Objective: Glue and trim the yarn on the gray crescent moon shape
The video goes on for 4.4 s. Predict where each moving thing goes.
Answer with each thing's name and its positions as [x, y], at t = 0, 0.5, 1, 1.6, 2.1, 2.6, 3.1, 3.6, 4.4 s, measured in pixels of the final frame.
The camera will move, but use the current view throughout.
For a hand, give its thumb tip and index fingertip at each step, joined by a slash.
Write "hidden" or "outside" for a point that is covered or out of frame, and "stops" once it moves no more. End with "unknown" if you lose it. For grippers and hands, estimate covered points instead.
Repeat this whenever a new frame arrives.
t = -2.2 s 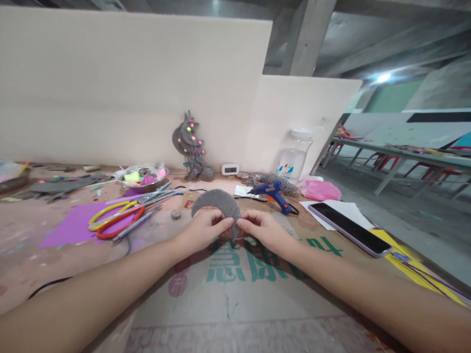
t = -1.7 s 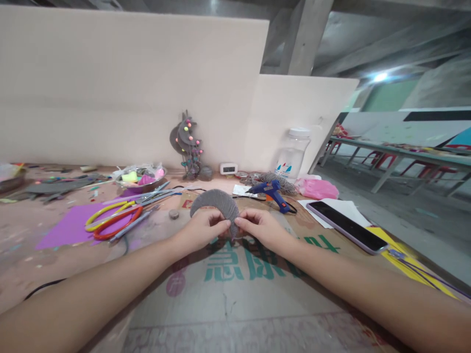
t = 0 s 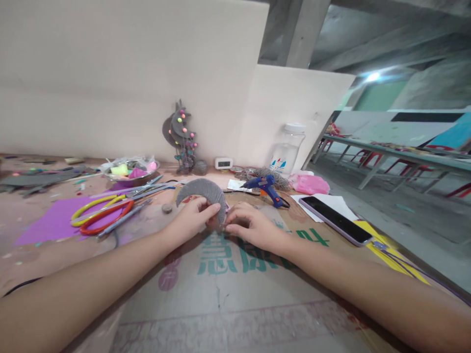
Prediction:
gray yarn-wrapped crescent moon: [206, 189] [204, 188] [213, 189] [212, 189] [219, 191] [225, 199] [218, 189] [211, 184] [204, 182]
left hand: [222, 203]/[212, 218] [223, 204]/[213, 219] [225, 209]/[216, 219] [226, 211]/[217, 223] [224, 211]/[225, 219] [224, 210]/[220, 226] [219, 204]/[215, 214] [217, 198]/[213, 202] [215, 195]/[210, 199]
right hand: [225, 228]/[227, 228] [229, 218]/[231, 229] [226, 209]/[232, 219] [228, 209]/[233, 219] [230, 210]/[230, 218] [226, 216]/[230, 217] [230, 219]/[229, 226] [229, 223]/[227, 227] [265, 186]/[280, 191]

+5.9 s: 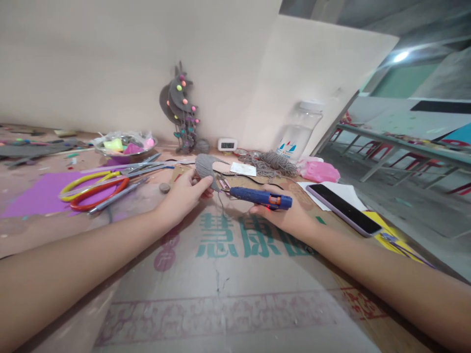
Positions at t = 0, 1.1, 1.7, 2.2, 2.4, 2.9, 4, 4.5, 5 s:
gray yarn-wrapped crescent moon: [205, 166] [205, 165] [205, 164] [206, 164] [205, 165] [205, 165] [204, 165] [220, 190] [227, 191]
blue hot glue gun: [263, 199] [261, 201] [261, 200] [261, 201] [261, 201] [269, 178] [274, 167] stops
left hand: [214, 177]/[210, 179] [215, 179]/[210, 180] [215, 179]/[210, 180] [216, 179]/[210, 180] [216, 179]/[210, 181] [217, 178]/[211, 180] [215, 177]/[211, 179] [216, 186]/[224, 183] [224, 194]/[234, 188]
right hand: [249, 208]/[258, 205] [248, 211]/[258, 208] [248, 210]/[259, 207] [248, 211]/[258, 209] [248, 210]/[259, 209] [260, 184]/[265, 181] [221, 212]/[227, 208] [225, 205]/[229, 210] [232, 191]/[233, 194]

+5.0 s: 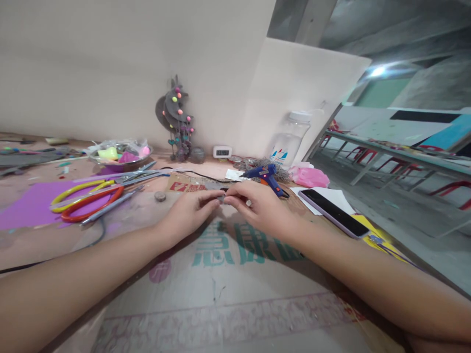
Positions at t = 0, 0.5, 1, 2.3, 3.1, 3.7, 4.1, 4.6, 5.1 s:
gray yarn-wrapped crescent moon: [222, 198] [222, 200] [216, 187] [214, 187] [212, 180] [217, 197] stops
left hand: [219, 201]/[229, 195] [226, 214]/[230, 197] [229, 216]/[228, 200] [217, 193]/[217, 192] [218, 195]/[221, 193] [221, 207]/[226, 192] [223, 205]/[226, 193] [222, 196]/[227, 194] [211, 195]/[227, 191]
right hand: [227, 198]/[228, 202] [228, 192]/[226, 198] [223, 196]/[220, 200] [233, 188]/[227, 185] [226, 200]/[222, 191] [228, 198]/[225, 201] [230, 195]/[228, 201] [229, 197]/[227, 202] [233, 193]/[230, 183]

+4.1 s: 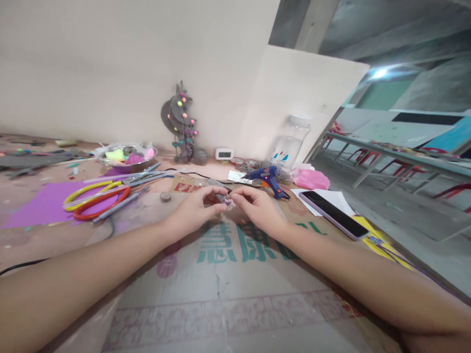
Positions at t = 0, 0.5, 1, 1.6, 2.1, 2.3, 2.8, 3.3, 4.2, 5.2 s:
gray yarn-wrapped crescent moon: [221, 197] [223, 198] [222, 196] [221, 196] [220, 195] [220, 195] [220, 194] [221, 195] [228, 175] [242, 178]
left hand: [226, 205]/[228, 194] [225, 196]/[229, 194] [215, 196]/[229, 192] [226, 205]/[229, 189] [225, 202]/[228, 189] [224, 201]/[227, 189] [224, 200]/[227, 189] [226, 200]/[228, 192] [223, 197]/[217, 168] [224, 198]/[222, 208]
right hand: [233, 195]/[231, 201] [231, 197]/[230, 202] [235, 194]/[232, 184] [234, 194]/[232, 196] [234, 196]/[234, 200] [234, 198]/[236, 202] [235, 197]/[237, 202] [232, 198]/[232, 203] [231, 194]/[227, 201] [228, 193]/[229, 196]

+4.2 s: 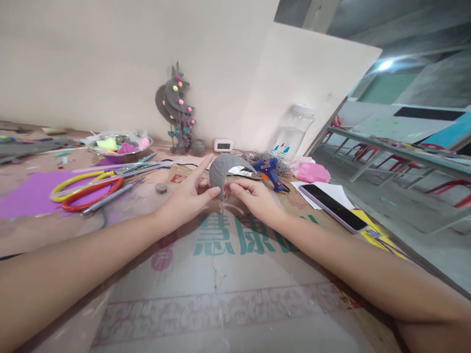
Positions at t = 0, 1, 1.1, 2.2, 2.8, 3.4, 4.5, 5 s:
gray yarn-wrapped crescent moon: [227, 165] [242, 168] [242, 169] [185, 175] [185, 177] [184, 175] [180, 174] [189, 180]
left hand: [221, 188]/[215, 158] [223, 188]/[220, 199] [225, 192]/[223, 195] [215, 173]/[221, 186] [220, 178]/[219, 191] [222, 180]/[215, 194] [218, 178]/[214, 190] [226, 187]/[214, 203]
right hand: [230, 185]/[225, 192] [227, 183]/[227, 187] [225, 184]/[226, 191] [223, 205]/[227, 205] [231, 192]/[228, 198] [231, 190]/[228, 195] [227, 195]/[226, 195] [231, 186]/[226, 190]

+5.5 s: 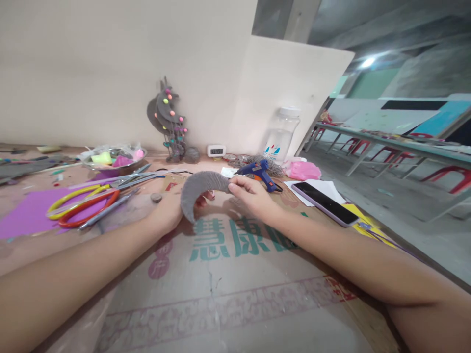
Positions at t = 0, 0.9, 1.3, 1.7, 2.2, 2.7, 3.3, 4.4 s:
gray yarn-wrapped crescent moon: [200, 183] [216, 216] [208, 220] [216, 219] [224, 212] [223, 210] [221, 211] [223, 218]
left hand: [206, 184]/[211, 192] [221, 196]/[216, 197] [214, 190]/[214, 198] [219, 194]/[211, 197] [221, 202]/[212, 206] [223, 206]/[213, 213] [215, 195]/[218, 194] [215, 193]/[216, 199]
right hand: [229, 185]/[233, 193] [218, 199]/[221, 209] [232, 182]/[236, 191] [220, 196]/[218, 200] [222, 196]/[220, 204] [221, 193]/[217, 201] [222, 201]/[214, 203] [219, 201]/[213, 203]

